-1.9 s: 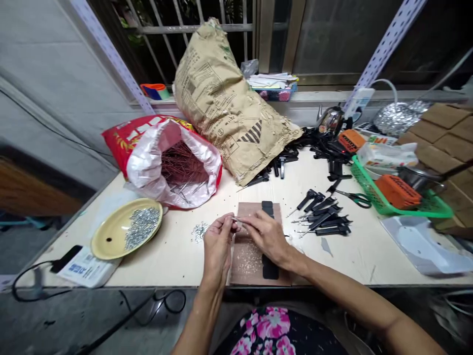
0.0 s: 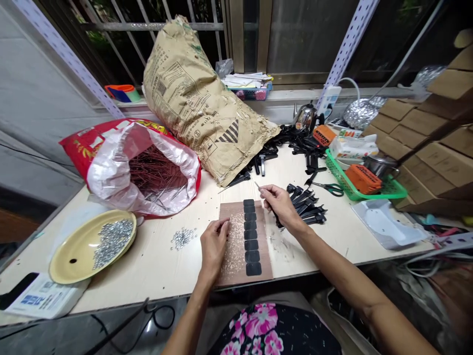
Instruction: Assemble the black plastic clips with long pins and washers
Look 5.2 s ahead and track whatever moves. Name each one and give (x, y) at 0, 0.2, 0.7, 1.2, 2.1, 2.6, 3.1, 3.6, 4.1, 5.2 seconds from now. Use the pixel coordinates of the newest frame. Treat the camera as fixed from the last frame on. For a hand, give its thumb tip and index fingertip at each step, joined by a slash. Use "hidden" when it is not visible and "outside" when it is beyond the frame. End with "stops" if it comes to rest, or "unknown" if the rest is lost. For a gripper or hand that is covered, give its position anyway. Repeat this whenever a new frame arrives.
black plastic clip with long pin: (273, 210) (295, 201) (325, 227) (295, 224) (265, 230) (271, 233) (274, 232) (266, 231) (271, 230) (269, 229)
left hand: (228, 222)/(229, 220) (238, 219)/(241, 216) (274, 234)/(272, 238) (264, 218)/(261, 220) (240, 222)/(239, 222) (243, 225)/(240, 225) (244, 226)/(243, 225) (242, 227)/(243, 227) (245, 227)/(244, 225) (231, 220)/(226, 212)
right hand: (262, 190)/(259, 190) (286, 181)/(284, 183) (313, 201)/(308, 200) (285, 222)/(276, 218) (254, 228)/(246, 223) (255, 230)/(249, 227) (255, 230)/(253, 229) (251, 230)/(249, 230) (254, 229)/(253, 229) (257, 230)/(259, 236)

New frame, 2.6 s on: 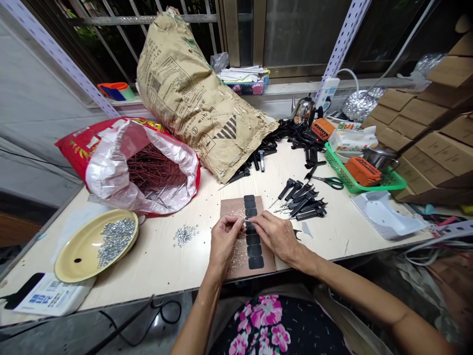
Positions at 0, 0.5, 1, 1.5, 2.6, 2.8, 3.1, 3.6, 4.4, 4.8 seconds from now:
black plastic clip with long pin: (272, 227) (274, 226) (267, 226) (272, 224) (270, 224) (270, 201) (268, 200) (265, 222) (236, 182) hidden
left hand: (244, 220)/(241, 221) (245, 222)/(244, 220) (243, 223)/(244, 222) (246, 222)/(245, 220) (232, 216)/(226, 209) (229, 216)/(223, 208) (228, 215)/(222, 208) (227, 216)/(222, 209) (179, 226)/(182, 220) (191, 232)/(195, 230)
right hand: (255, 225)/(250, 222) (256, 225)/(254, 224) (252, 225)/(250, 225) (255, 224)/(253, 224) (258, 225)/(260, 231) (259, 230)/(262, 237) (258, 213)/(257, 223) (258, 224)/(259, 228) (227, 188)/(229, 189) (230, 181)/(228, 182)

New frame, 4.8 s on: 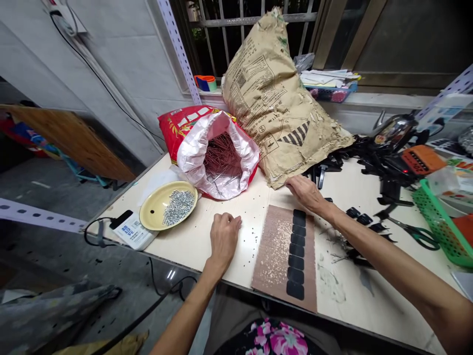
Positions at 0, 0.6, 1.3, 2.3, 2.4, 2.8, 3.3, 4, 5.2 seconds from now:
black plastic clip with long pin: hidden (286, 233) (294, 235) (301, 241) (301, 241) (301, 243) (320, 243) hidden (332, 231)
left hand: (239, 223)/(241, 222) (253, 220)/(252, 219) (262, 223)/(259, 220) (269, 229)/(266, 226) (269, 230)/(266, 227) (279, 234)/(274, 233) (288, 233)/(283, 226) (282, 226)/(275, 216) (280, 224)/(274, 216)
right hand: (288, 187)/(284, 186) (268, 228)/(258, 220) (274, 229)/(266, 223) (278, 233)/(276, 233) (278, 233)/(277, 234) (287, 237)/(285, 241) (300, 234)/(296, 232) unknown

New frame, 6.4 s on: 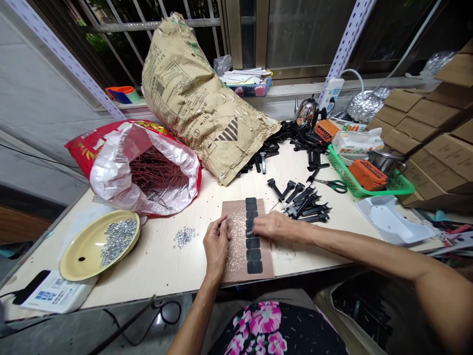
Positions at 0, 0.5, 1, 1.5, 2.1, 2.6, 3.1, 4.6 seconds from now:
black plastic clip with long pin: (268, 226) (270, 226) (329, 283) (325, 335) (339, 323) (362, 327) (322, 281) (253, 239)
left hand: (226, 222)/(226, 216) (227, 220)/(226, 215) (234, 220)/(232, 213) (293, 304)/(294, 302) (282, 297)/(282, 292) (291, 294)/(296, 293) (239, 289)/(245, 284) (216, 239)/(218, 237)
right hand: (258, 220)/(260, 227) (260, 231)/(260, 240) (318, 265)/(318, 271) (305, 280)/(298, 289) (321, 288)/(316, 298) (340, 297)/(335, 298) (308, 280)/(302, 267) (229, 239)/(230, 239)

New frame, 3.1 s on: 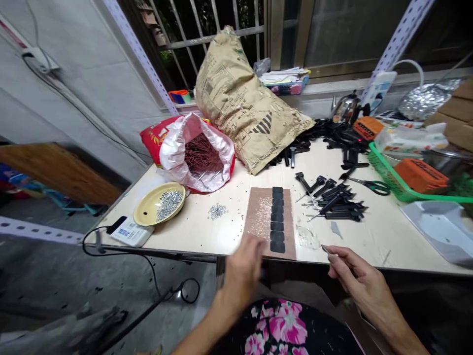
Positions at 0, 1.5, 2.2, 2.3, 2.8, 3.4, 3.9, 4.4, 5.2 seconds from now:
black plastic clip with long pin: (347, 266) (279, 215) (286, 213) (287, 213) (287, 209) (286, 211) (286, 212) (285, 213) (297, 200)
left hand: (262, 252)/(268, 251) (247, 207)/(248, 208) (253, 205)/(253, 207) (254, 206)/(254, 206) (257, 205)/(256, 206) (256, 204)/(255, 204) (258, 204)/(255, 203) (258, 204)/(256, 204) (259, 203)/(259, 200)
right hand: (331, 261)/(325, 252) (257, 211)/(258, 212) (263, 208)/(263, 211) (263, 209)/(264, 212) (266, 207)/(262, 209) (264, 206)/(264, 208) (265, 207)/(266, 210) (265, 208)/(265, 208) (283, 194)/(286, 196)

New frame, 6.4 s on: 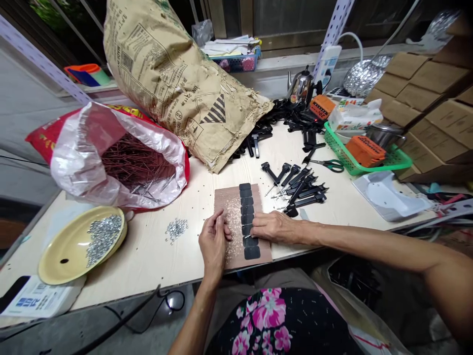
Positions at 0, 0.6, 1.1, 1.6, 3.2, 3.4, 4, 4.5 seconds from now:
black plastic clip with long pin: (272, 224) (298, 186) (280, 169) hidden hidden hidden hidden hidden
bunch of black plastic clips: hidden hidden hidden (242, 144) (220, 172) (215, 171) (210, 178) (187, 189)
black plastic clip: hidden hidden hidden hidden hidden hidden (247, 145) (202, 187)
left hand: (224, 217)/(223, 210) (223, 219)/(223, 212) (223, 221)/(225, 214) (221, 211)/(223, 207) (227, 167)/(226, 165) (228, 170)/(228, 169) (223, 175)/(218, 171) (202, 186)/(206, 184)
right hand: (256, 233)/(257, 236) (287, 186)/(287, 188) (263, 162)/(267, 166) (250, 148)/(255, 140) (220, 166)/(226, 168) (227, 169)/(222, 168) (252, 154)/(251, 153) (203, 200)/(192, 187)

